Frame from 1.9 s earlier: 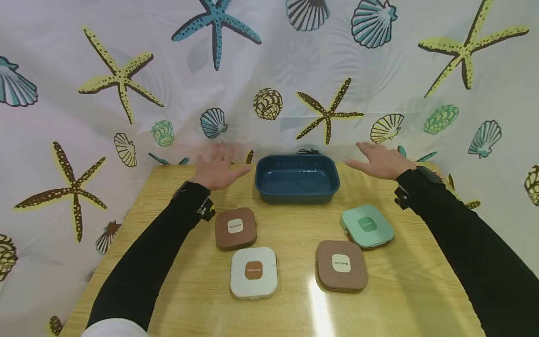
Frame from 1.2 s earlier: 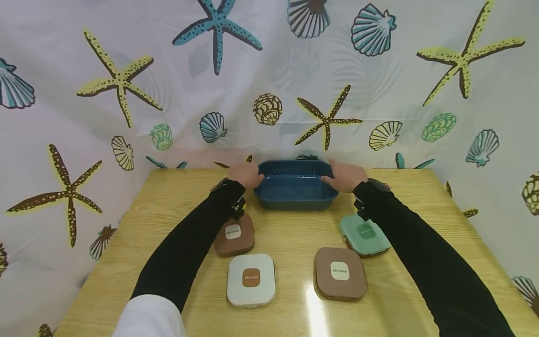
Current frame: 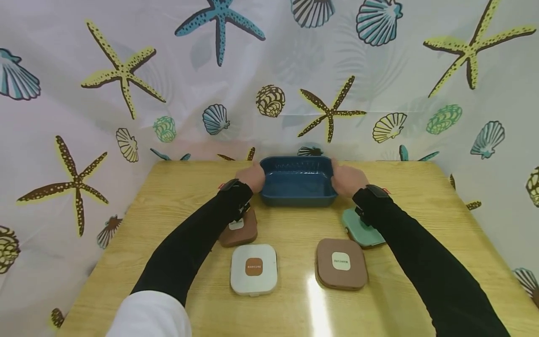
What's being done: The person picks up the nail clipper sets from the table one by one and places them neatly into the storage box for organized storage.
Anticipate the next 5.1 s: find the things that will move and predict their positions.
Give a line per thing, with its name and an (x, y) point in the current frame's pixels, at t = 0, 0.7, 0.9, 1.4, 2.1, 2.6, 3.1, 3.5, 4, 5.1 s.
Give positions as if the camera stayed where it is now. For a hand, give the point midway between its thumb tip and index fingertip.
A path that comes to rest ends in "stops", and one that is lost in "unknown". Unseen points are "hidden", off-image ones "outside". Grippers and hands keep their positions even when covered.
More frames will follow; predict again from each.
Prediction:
right hand: (331, 168) (333, 169) (332, 171) (333, 171) (331, 171) (332, 172) (331, 172) (334, 176) (340, 191) (351, 216)

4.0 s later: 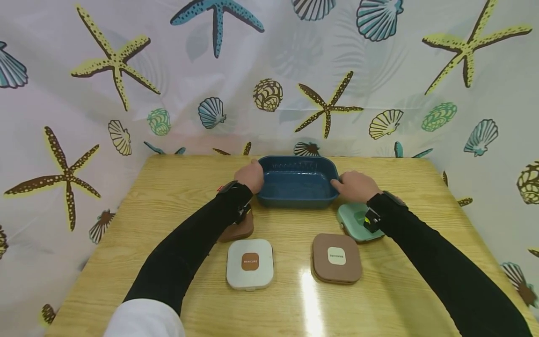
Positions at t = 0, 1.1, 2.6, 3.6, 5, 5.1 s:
mint green nail clipper case: (360, 223) (361, 221) (342, 176) (312, 184) stops
right hand: (337, 187) (347, 212) (331, 172) (302, 180) (323, 165) (325, 166)

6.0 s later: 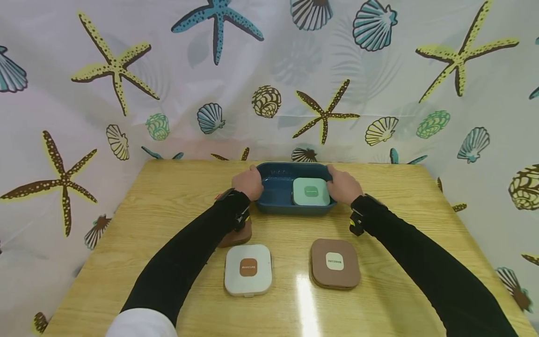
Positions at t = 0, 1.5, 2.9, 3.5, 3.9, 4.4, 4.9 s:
brown nail clipper case: (237, 232) (237, 232) (237, 232) (232, 226) (232, 227) (232, 225) (230, 220)
left hand: (260, 176) (257, 189) (250, 197) (248, 219) (247, 221) (247, 221) (242, 214)
right hand: (327, 172) (332, 186) (331, 191) stops

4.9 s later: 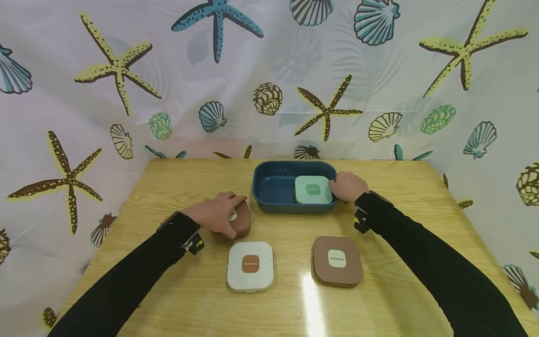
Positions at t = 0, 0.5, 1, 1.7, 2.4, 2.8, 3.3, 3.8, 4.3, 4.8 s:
brown nail clipper case: (232, 218) (235, 199) (252, 186) (272, 181) (276, 185) (277, 189) (279, 193) stops
left hand: (244, 212) (248, 195) (264, 182) (284, 177) (288, 182) (289, 187) (291, 188) (290, 190) (300, 188) (301, 191)

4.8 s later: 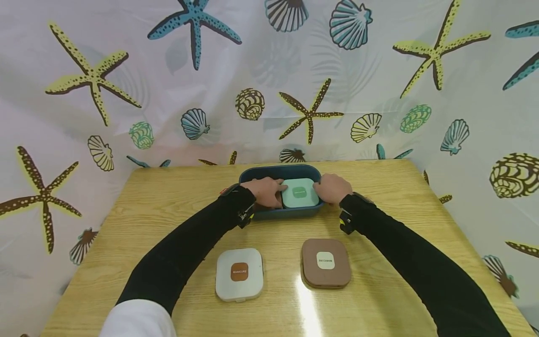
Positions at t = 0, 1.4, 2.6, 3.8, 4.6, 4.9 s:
left hand: (287, 194) (274, 181) (246, 188) stops
right hand: (319, 190) (318, 190) (318, 190) (319, 189) (328, 189) (331, 199)

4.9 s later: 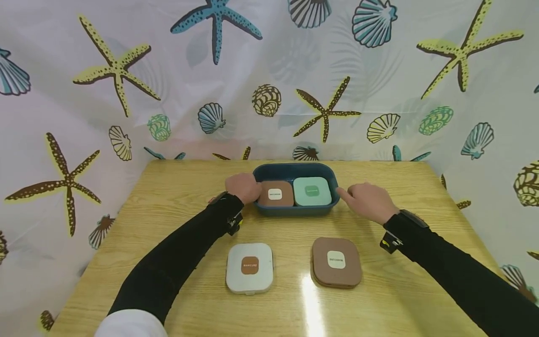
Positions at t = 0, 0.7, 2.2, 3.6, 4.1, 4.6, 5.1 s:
brown nail clipper case: (337, 262) (337, 262) (337, 261) (322, 185) (311, 183) (312, 190) (313, 191)
right hand: (345, 199) (334, 226) (322, 255) (313, 182) (300, 181) (299, 186) (294, 178)

